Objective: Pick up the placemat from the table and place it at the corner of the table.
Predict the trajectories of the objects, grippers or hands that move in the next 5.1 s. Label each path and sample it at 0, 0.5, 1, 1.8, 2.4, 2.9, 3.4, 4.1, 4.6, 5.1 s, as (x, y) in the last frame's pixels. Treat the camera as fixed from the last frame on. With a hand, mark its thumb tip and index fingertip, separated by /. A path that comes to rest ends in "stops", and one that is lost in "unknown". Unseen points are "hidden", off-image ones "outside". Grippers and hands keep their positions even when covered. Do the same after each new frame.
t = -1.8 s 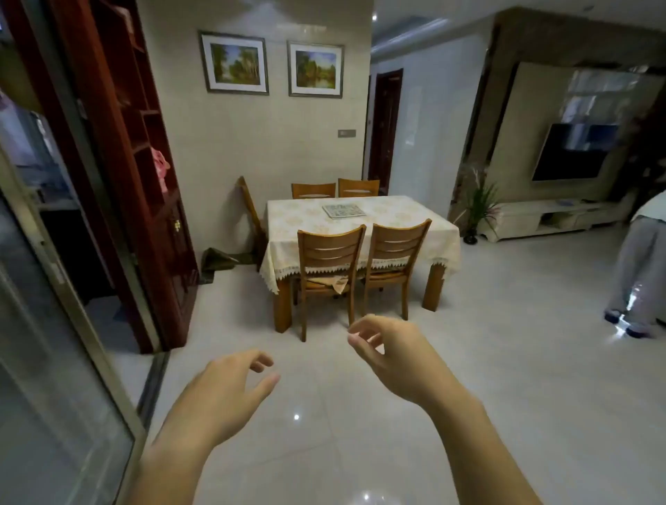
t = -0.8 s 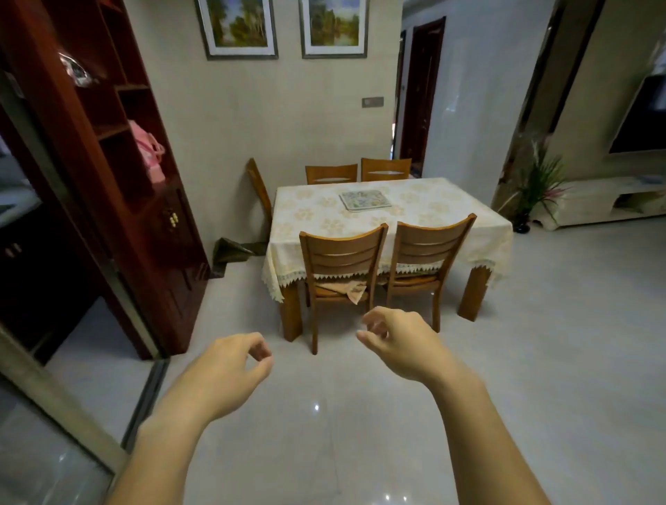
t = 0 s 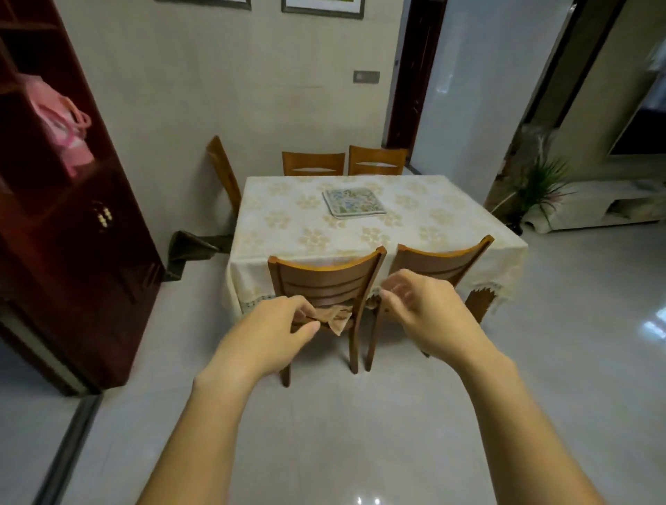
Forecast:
wildflower placemat with blue and orange flowers: (353, 202) (353, 202) (353, 202) (353, 202) (353, 202) (354, 202) (353, 213) (350, 212) (368, 239) (391, 238)
left hand: (319, 321)/(318, 312) (365, 250)/(362, 245) (405, 207)/(402, 207) (400, 172)/(397, 174) (396, 181)/(385, 181) (357, 191)/(343, 189) (346, 205)/(333, 202) (340, 203)/(336, 203) (361, 230)/(356, 231) (373, 224)/(372, 226)
right hand: (379, 293)/(380, 291) (410, 244)/(408, 242) (436, 200)/(432, 201) (426, 168)/(424, 170) (407, 168)/(406, 171) (375, 188)/(378, 187) (366, 201)/(375, 197) (369, 204)/(375, 200) (396, 224)/(399, 227) (420, 224)/(418, 227)

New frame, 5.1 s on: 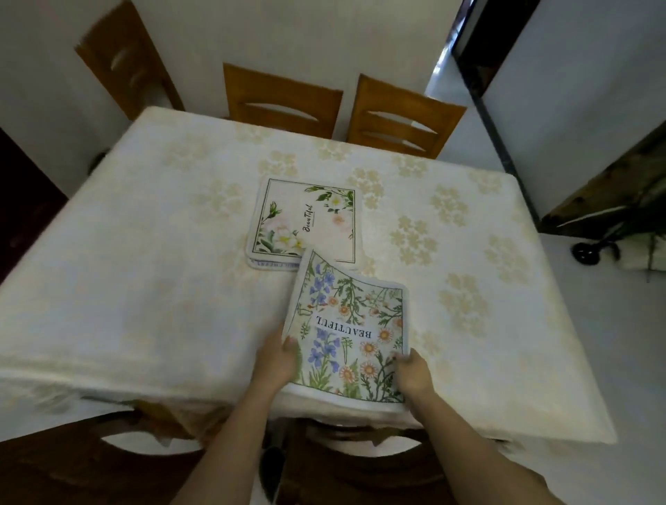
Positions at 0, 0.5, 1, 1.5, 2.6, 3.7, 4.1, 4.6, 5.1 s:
wildflower placemat with blue and orange flowers: (346, 330) (404, 281) (516, 324) (528, 313) (504, 338) (496, 335) (502, 336) (512, 334) (512, 333)
left hand: (289, 336)/(295, 328) (358, 317)/(353, 311) (510, 357)/(494, 346) (513, 326)/(503, 322) (517, 380)/(503, 392) (530, 374)/(491, 327) (524, 372)/(494, 329) (561, 400)/(536, 391) outside
right hand: (399, 355)/(394, 356) (505, 329)/(488, 322) (625, 375)/(608, 371) (625, 348)/(607, 347) (574, 335)/(564, 331) (536, 350)/(529, 310) (551, 331)/(536, 304) (566, 364)/(548, 345) outside

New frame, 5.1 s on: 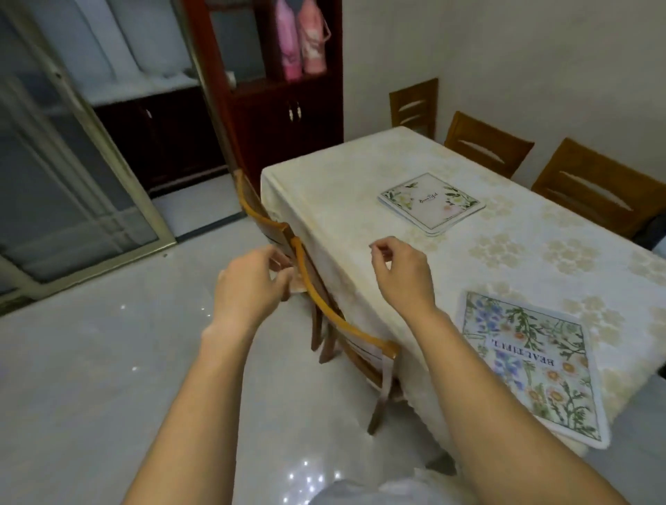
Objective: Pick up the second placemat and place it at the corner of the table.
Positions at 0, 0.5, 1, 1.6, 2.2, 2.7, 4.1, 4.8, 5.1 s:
pale pink placemat with white flowers and script: (431, 200) (431, 200) (431, 200) (431, 200) (431, 200) (431, 200) (422, 190) (387, 221) (387, 236)
left hand: (291, 265)/(287, 262) (263, 234)/(258, 231) (305, 192)/(301, 193) (282, 146)/(282, 147) (324, 151)/(324, 153) (368, 171)/(368, 172) (402, 182)/(405, 172) (361, 210)/(364, 216) (361, 222)/(364, 226)
right hand: (376, 249)/(371, 250) (336, 212)/(333, 216) (362, 184)/(359, 185) (325, 149)/(324, 153) (370, 162)/(370, 165) (397, 188)/(399, 192) (439, 207)/(440, 213) (404, 253)/(413, 255) (410, 274)/(419, 275)

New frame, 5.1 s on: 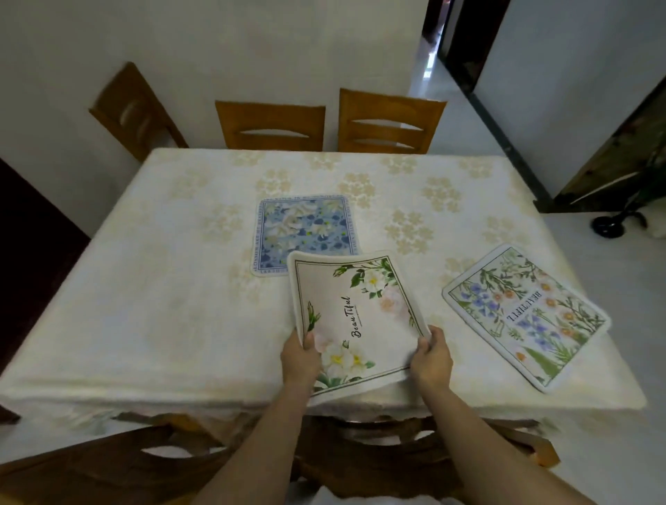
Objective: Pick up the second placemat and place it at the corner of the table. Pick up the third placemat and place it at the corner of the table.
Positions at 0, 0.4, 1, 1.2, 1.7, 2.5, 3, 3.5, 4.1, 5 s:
pale pink placemat with white flowers and script: (354, 320) (389, 344) (383, 328) (382, 324) (379, 325) (378, 328) (379, 325) stops
left hand: (308, 333)/(307, 331) (358, 376)/(354, 372) (362, 361)/(339, 356) (360, 359)/(339, 355) (356, 353)/(319, 329) (372, 322)/(348, 298) (322, 349)/(306, 332) (190, 370)/(190, 365) (129, 346)/(132, 348) (260, 259)/(238, 253)
right hand: (426, 339)/(426, 329) (466, 346)/(461, 332) (458, 323)/(451, 309) (455, 323)/(450, 308) (445, 321)/(448, 301) (398, 320)/(402, 292) (417, 319)/(428, 300) (297, 337)/(300, 328) (227, 327)/(232, 319) (328, 274)/(341, 267)

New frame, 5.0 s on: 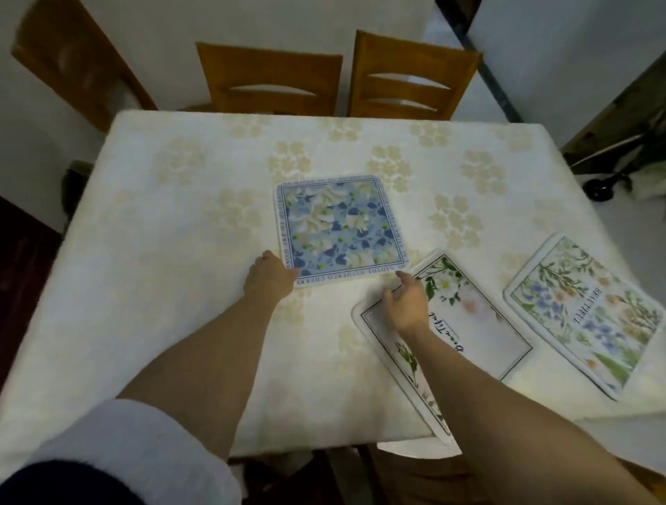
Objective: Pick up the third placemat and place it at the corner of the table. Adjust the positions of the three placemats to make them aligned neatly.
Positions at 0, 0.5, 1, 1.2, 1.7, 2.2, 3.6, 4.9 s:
blue floral placemat: (339, 227) (340, 230) (285, 258) (237, 283) (175, 340) (170, 351) (162, 350) (197, 352)
left hand: (299, 269)/(266, 261) (303, 259)/(273, 255) (226, 298)/(215, 286) (176, 336)/(163, 336) (116, 423)/(114, 429) (120, 436)/(116, 430) (132, 339)/(123, 314) (535, 386)/(519, 369)
right hand: (388, 288)/(398, 275) (393, 260)/(405, 257) (341, 302)/(337, 302) (303, 308)/(299, 311) (260, 358)/(265, 350) (258, 369)/(260, 362) (143, 348)/(158, 313) (608, 398)/(602, 408)

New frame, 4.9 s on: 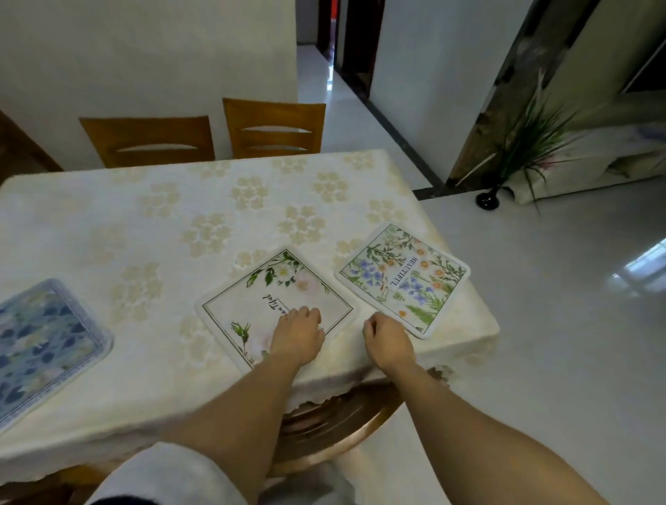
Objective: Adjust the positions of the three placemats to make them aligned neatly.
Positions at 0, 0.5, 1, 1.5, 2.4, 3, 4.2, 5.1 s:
wildflower placemat with blue and orange flowers: (403, 276) (403, 276) (403, 276) (403, 276) (403, 276) (403, 276) (388, 287) (390, 291)
pale pink placemat with white flowers and script: (277, 308) (277, 308) (279, 309) (267, 305) (248, 309) (253, 307) (276, 300) (276, 300)
left hand: (321, 325)/(317, 318) (335, 309)/(325, 289) (259, 339)/(228, 345) (203, 327)/(200, 324) (197, 339)/(188, 331) (262, 341)/(273, 311) (388, 307)/(379, 315) (362, 296)/(358, 294)
right hand: (368, 320)/(368, 331) (374, 291)/(376, 299) (333, 289)/(338, 286) (330, 306)/(332, 308) (316, 324)/(321, 317) (315, 314)/(306, 304) (417, 265)/(432, 242) (459, 278)/(462, 277)

